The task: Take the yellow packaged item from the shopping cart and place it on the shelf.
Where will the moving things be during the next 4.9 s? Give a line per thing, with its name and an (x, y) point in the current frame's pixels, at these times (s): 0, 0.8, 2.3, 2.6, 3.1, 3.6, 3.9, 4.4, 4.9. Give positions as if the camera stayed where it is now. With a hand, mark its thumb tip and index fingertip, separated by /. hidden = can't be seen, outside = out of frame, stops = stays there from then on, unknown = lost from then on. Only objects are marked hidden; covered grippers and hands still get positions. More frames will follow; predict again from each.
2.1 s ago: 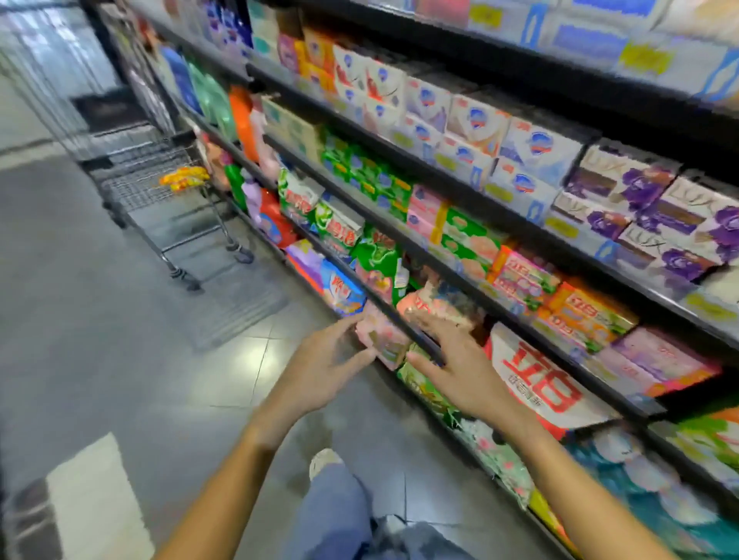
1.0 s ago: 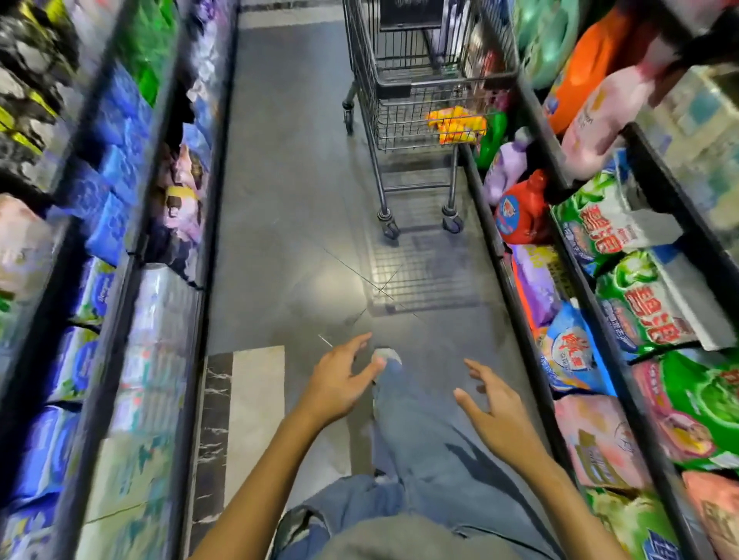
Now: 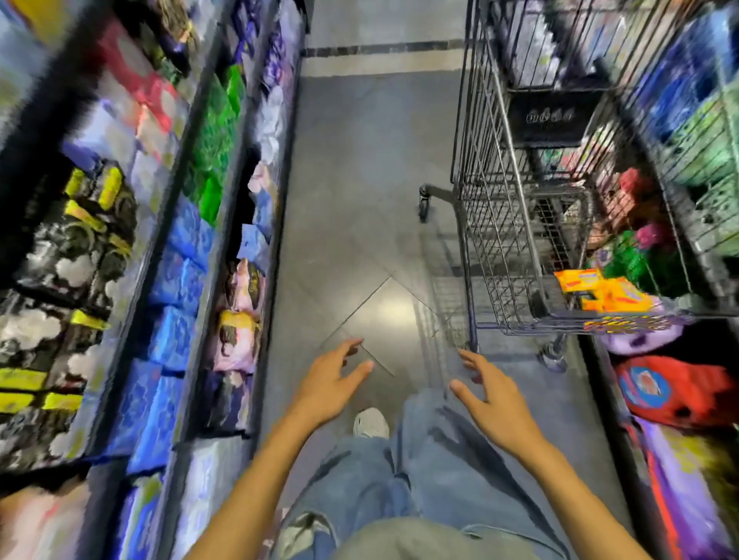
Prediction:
yellow sulfur soap packet: (578, 279) (578, 279) (582, 282) (578, 279) (575, 255) (586, 183) (577, 152) (516, 240) (462, 406)
yellow sulfur soap packet: (618, 291) (618, 291) (634, 304) (633, 302) (623, 290) (610, 212) (570, 198) (437, 263) (352, 445)
left hand: (370, 360)/(363, 336) (450, 157)/(458, 154) (588, 287)/(583, 280) (585, 284)/(575, 273) (581, 256)/(577, 252) (590, 182)/(590, 188) (580, 152)/(582, 158) (508, 236)/(510, 242) (456, 408)/(454, 414)
right hand: (449, 379)/(459, 347) (492, 188)/(511, 189) (637, 288)/(621, 313) (624, 296)/(630, 309) (613, 279)/(625, 294) (611, 200)/(616, 219) (568, 190)/(570, 201) (440, 219)/(438, 293) (358, 422)/(354, 468)

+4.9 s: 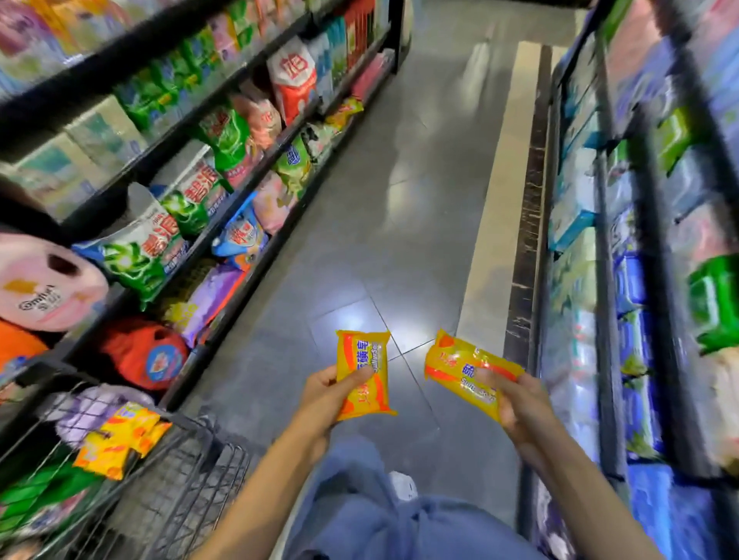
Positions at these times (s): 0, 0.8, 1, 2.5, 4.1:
yellow sulfur soap packet: (364, 373) (389, 139) (394, 111) outside outside
yellow sulfur soap packet: (472, 373) (458, 137) (459, 122) outside outside
left hand: (372, 371)/(373, 369) (394, 139)/(394, 142) (398, 111)/(398, 114) outside outside
right hand: (473, 380)/(469, 362) (464, 118)/(459, 150) (458, 109)/(457, 134) outside outside

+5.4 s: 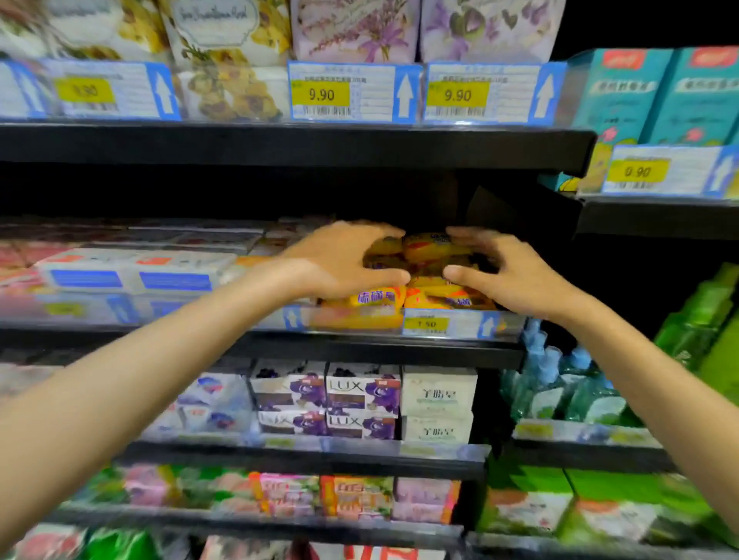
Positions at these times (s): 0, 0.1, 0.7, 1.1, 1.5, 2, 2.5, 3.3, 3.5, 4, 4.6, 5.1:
left hand: (413, 278)/(408, 228) (417, 306)/(411, 244) outside outside unknown
right hand: (435, 269)/(438, 231) (442, 293)/(445, 245) outside outside unknown

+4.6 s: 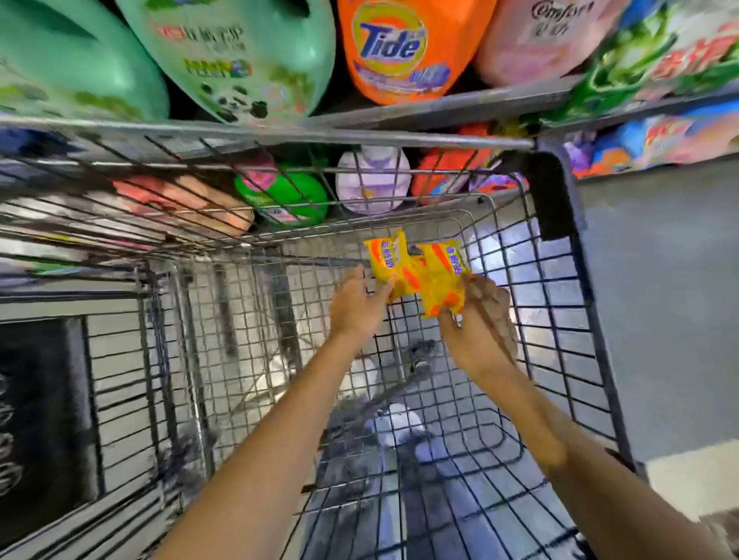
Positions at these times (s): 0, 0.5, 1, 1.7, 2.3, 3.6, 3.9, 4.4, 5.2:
yellow sulfur soap packet: (389, 259) (385, 260) (374, 290) (405, 431) outside outside outside outside outside
yellow sulfur soap packet: (445, 275) (433, 273) (424, 283) (562, 415) outside outside outside outside outside
left hand: (393, 275)/(367, 271) (396, 269)/(381, 269) (379, 294)/(372, 285) (429, 459)/(405, 402) outside outside outside outside unknown
right hand: (445, 299)/(455, 285) (438, 284)/(454, 264) (405, 297)/(431, 288) (551, 440)/(580, 443) outside outside outside outside outside

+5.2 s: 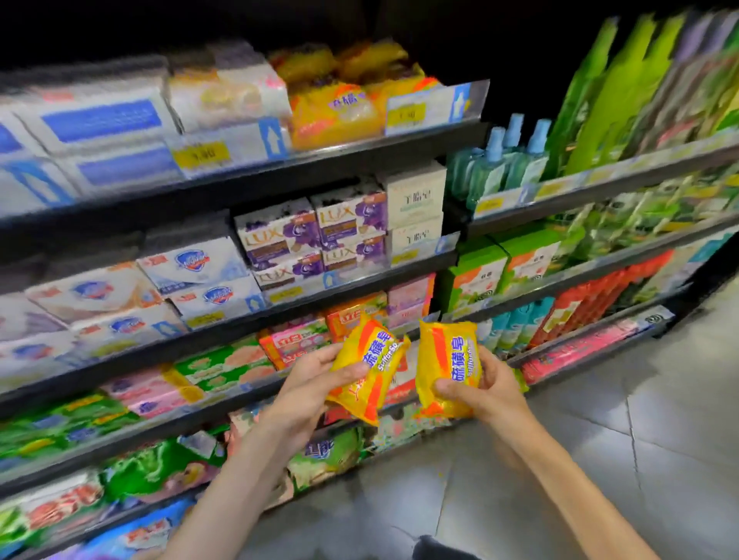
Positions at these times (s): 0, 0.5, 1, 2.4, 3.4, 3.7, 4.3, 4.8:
yellow sulfur soap packet: (368, 368) (381, 173) (327, 10) (322, 58) (332, 66) (335, 56) (335, 56) hidden
yellow sulfur soap packet: (448, 368) (493, 150) (450, 21) (402, 63) (386, 65) (391, 63) (391, 63) hidden
left hand: (381, 373)/(375, 353) (392, 185)/(370, 163) (339, 20)/(320, 2) (326, 83)/(321, 51) (338, 64)/(334, 59) (351, 51)/(340, 28) (445, 230)/(409, 184) outside
right hand: (426, 391)/(441, 353) (477, 164)/(477, 146) (440, 19)/(439, 6) (400, 80)/(381, 48) (375, 67)/(361, 46) (375, 55)/(364, 10) (459, 232)/(440, 185) (495, 551)/(456, 505)

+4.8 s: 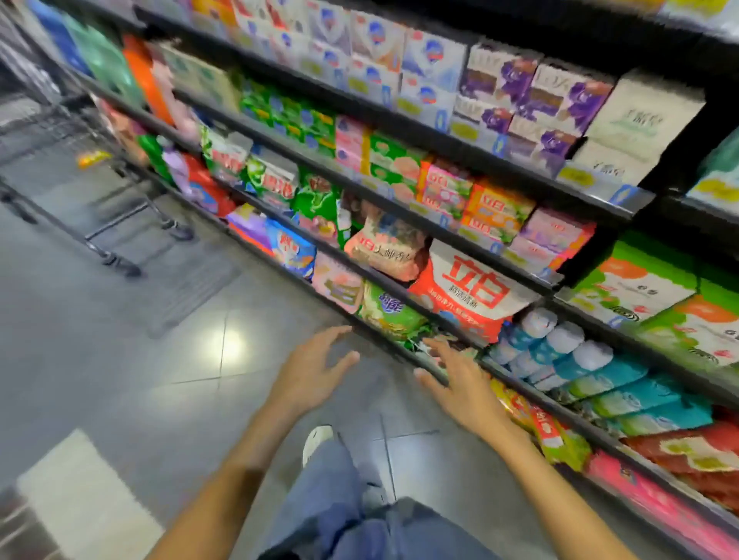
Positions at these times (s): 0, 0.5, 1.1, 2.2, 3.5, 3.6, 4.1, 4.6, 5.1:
yellow sulfur soap packet: (94, 157) (94, 157) (94, 157) (94, 157) (94, 157) (94, 157) (96, 157) (76, 160) (2, 105)
left hand: (358, 355)/(349, 329) (142, 465)/(136, 455) outside outside outside outside outside outside outside
right hand: (414, 367)/(422, 338) (206, 381)/(207, 353) (97, 304)/(109, 291) outside outside/(13, 119) (22, 126)/(39, 132) (84, 157)/(107, 148) (65, 159)/(81, 155) outside

